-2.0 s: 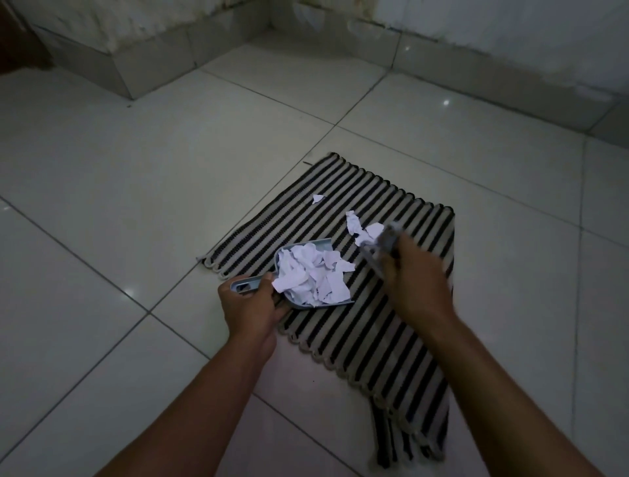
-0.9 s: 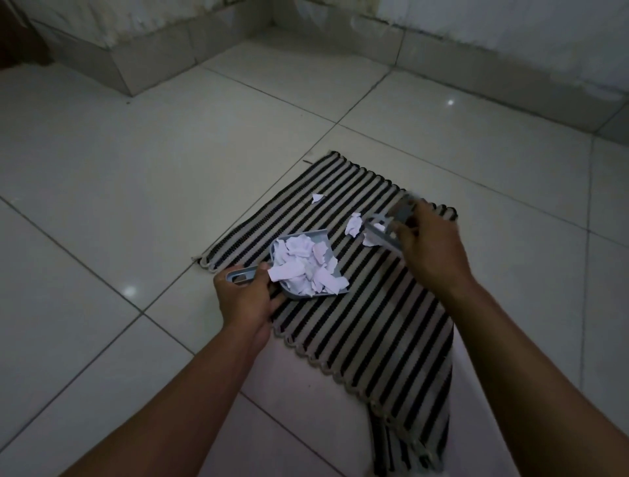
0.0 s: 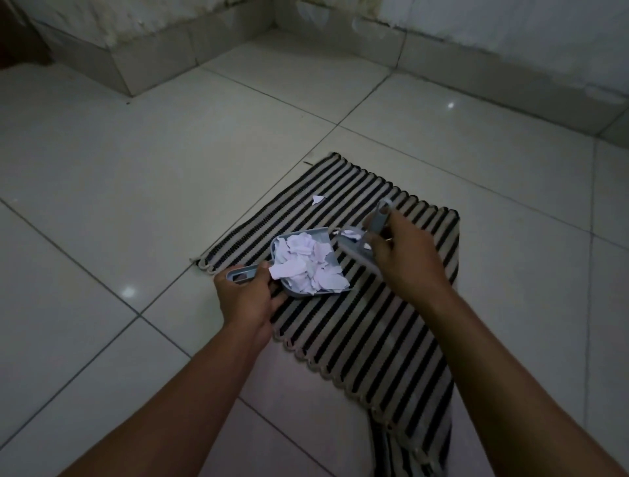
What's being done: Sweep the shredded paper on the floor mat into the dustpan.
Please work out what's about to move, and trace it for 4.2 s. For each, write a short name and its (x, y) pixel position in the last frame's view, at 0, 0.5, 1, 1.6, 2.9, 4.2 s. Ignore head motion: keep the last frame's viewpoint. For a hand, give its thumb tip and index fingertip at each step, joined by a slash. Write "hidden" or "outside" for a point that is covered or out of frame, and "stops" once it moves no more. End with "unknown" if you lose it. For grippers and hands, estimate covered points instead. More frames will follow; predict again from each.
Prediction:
small grey-blue dustpan: (301, 263) (292, 261) (281, 267) (281, 284) (262, 308) (288, 262)
small grey-blue hand brush: (365, 245) (371, 224) (346, 246) (327, 274) (313, 315) (384, 229)
pile of shredded white paper: (307, 264) (299, 261) (288, 268) (284, 283) (264, 307) (293, 260)
left hand: (272, 265)/(254, 265) (263, 264)/(245, 263) (250, 267)/(238, 268) (249, 284)/(236, 284) (222, 306)/(207, 303) (274, 271)/(263, 277)
right hand: (370, 231)/(366, 219) (377, 219)/(373, 209) (348, 229)/(348, 218) (329, 261)/(328, 260) (312, 304)/(313, 303) (389, 212)/(389, 208)

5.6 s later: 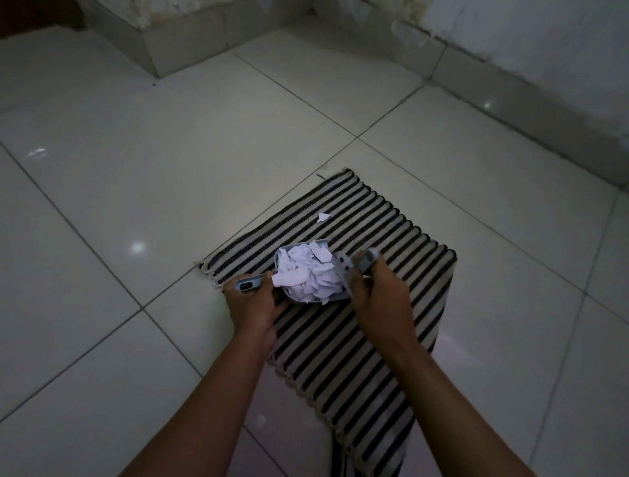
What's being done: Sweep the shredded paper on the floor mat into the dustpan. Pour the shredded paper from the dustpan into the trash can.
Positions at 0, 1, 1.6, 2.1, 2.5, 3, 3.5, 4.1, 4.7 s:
small grey-blue dustpan: (303, 273) (282, 240) (274, 246) (271, 250) (271, 251) (266, 247) (277, 248) hidden hidden
small grey-blue hand brush: (349, 270) (322, 209) (336, 210) (328, 222) (285, 206) (321, 205) (313, 223) hidden hidden
pile of shredded white paper: (308, 272) (287, 250) (279, 255) (279, 257) (282, 258) (278, 255) (289, 261) (314, 145) hidden
left hand: (275, 276)/(258, 276) (255, 246)/(239, 245) (246, 249)/(224, 250) (248, 254)/(229, 255) (246, 255)/(234, 257) (242, 253)/(228, 255) (252, 256)/(235, 258) unknown
right hand: (354, 267)/(352, 267) (330, 206)/(325, 205) (341, 201)/(338, 197) (334, 212)/(330, 213) (297, 203)/(287, 205) (322, 191)/(322, 183) (315, 212)/(315, 210) unknown

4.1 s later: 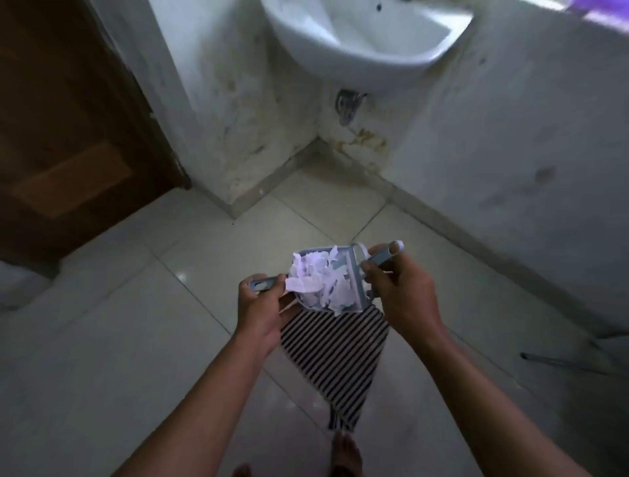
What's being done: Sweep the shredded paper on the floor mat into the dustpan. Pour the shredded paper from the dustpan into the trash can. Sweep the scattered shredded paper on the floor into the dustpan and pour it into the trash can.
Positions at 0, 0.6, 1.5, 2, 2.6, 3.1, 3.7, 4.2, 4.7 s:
small grey-blue dustpan: (319, 280) outside hidden hidden hidden hidden outside outside outside
small grey-blue hand brush: (365, 271) hidden hidden hidden hidden hidden outside outside outside
pile of shredded white paper: (320, 280) (406, 317) outside outside outside stops
left hand: (285, 280)/(270, 276) outside/(365, 437) unknown

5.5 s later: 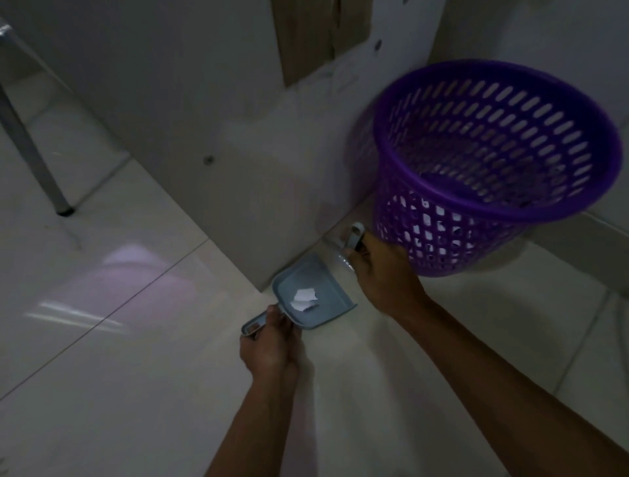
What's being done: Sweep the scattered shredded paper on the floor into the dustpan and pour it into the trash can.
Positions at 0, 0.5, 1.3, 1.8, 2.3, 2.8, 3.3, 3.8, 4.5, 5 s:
small grey-blue dustpan: (310, 293) (324, 295) (380, 273) (384, 236) (389, 224) (393, 223) (395, 222) (393, 226) (391, 229) (374, 248)
small grey-blue hand brush: (345, 250) (439, 276) outside hidden (449, 194) (480, 204) (460, 192) (459, 194) (440, 157) (422, 188)
purple perforated trash can: (482, 167) (482, 167) outside outside stops
small bunch of white paper scraps: (304, 299) (316, 306) (375, 289) (374, 246) (372, 229) (382, 225) (387, 220) (385, 223) (383, 227) (366, 245)
left hand: (277, 309)/(276, 312) (288, 307)/(290, 303) (342, 280)/(337, 277) (343, 240)/(342, 234) (353, 224)/(355, 224) (363, 222)/(362, 222) (363, 217)/(364, 218) (360, 221)/(361, 223) (361, 224)/(359, 226) (343, 243)/(342, 247)
right hand: (350, 248)/(347, 237) (440, 248)/(482, 162) outside unknown

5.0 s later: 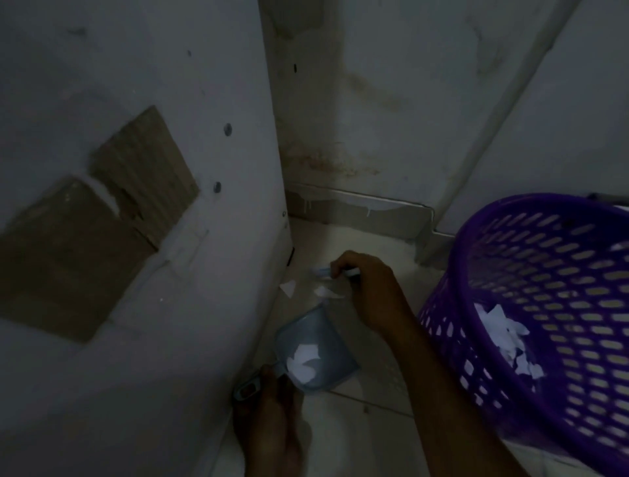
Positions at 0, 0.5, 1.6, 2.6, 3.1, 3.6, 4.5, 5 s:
small grey-blue dustpan: (312, 351) (292, 386) (297, 391) (299, 410) (296, 411) (293, 410) (285, 407) (287, 428)
small grey-blue hand brush: (331, 273) (339, 286) (360, 284) (336, 387) (321, 382) (348, 346) (340, 334) (330, 404)
small bunch of white paper scraps: (303, 363) (285, 396) (293, 398) (301, 398) (296, 405) (289, 406) (281, 404) (280, 425)
left hand: (276, 367)/(276, 366) (250, 416)/(250, 408) (254, 418)/(255, 409) (258, 433)/(256, 424) (253, 435)/(251, 429) (250, 426)/(250, 424) (238, 437)/(243, 426) (233, 460)/(238, 447)
right hand: (345, 281)/(334, 278) (354, 296)/(339, 289) (371, 291)/(357, 288) (337, 394)/(327, 389) (330, 379)/(323, 377) (349, 340)/(350, 333) (352, 335)/(344, 319) (345, 378)/(343, 369)

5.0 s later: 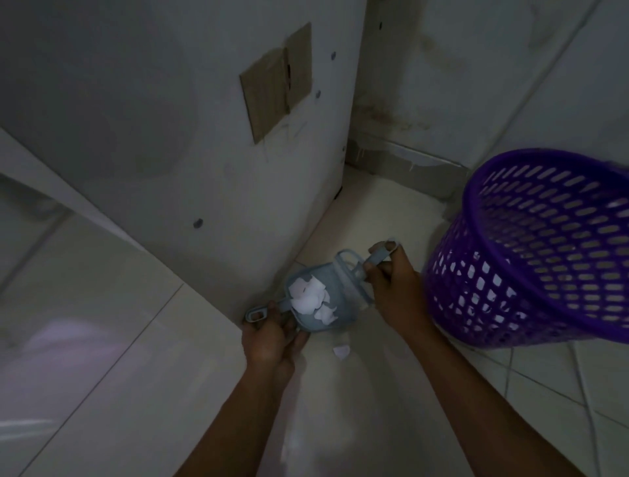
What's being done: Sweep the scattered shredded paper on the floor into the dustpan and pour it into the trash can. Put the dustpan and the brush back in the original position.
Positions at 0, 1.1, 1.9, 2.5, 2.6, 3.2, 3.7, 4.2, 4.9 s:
small grey-blue dustpan: (317, 298) (304, 343) (284, 341) (309, 321) (322, 301) (572, 181) (545, 179) (502, 193) (449, 242)
small grey-blue hand brush: (356, 275) (346, 273) (342, 289) (342, 308) (359, 287) outside outside (559, 190) (456, 227)
small bunch of white paper scraps: (312, 299) (300, 345) (283, 343) (306, 323) (319, 305) (602, 192) (581, 281) (581, 281) hidden
left hand: (279, 304)/(281, 303) (264, 362)/(267, 362) (249, 355)/(249, 357) (266, 332)/(268, 330) (277, 308)/(278, 303) (523, 135)/(513, 142) (492, 141)/(476, 146) (544, 53)/(548, 81) (487, 119)/(483, 141)
right hand: (370, 261)/(370, 253) (353, 267)/(352, 260) (349, 276)/(350, 268) (352, 291)/(356, 285) (372, 269)/(376, 264) outside outside (586, 143)/(575, 102) (483, 177)/(483, 169)

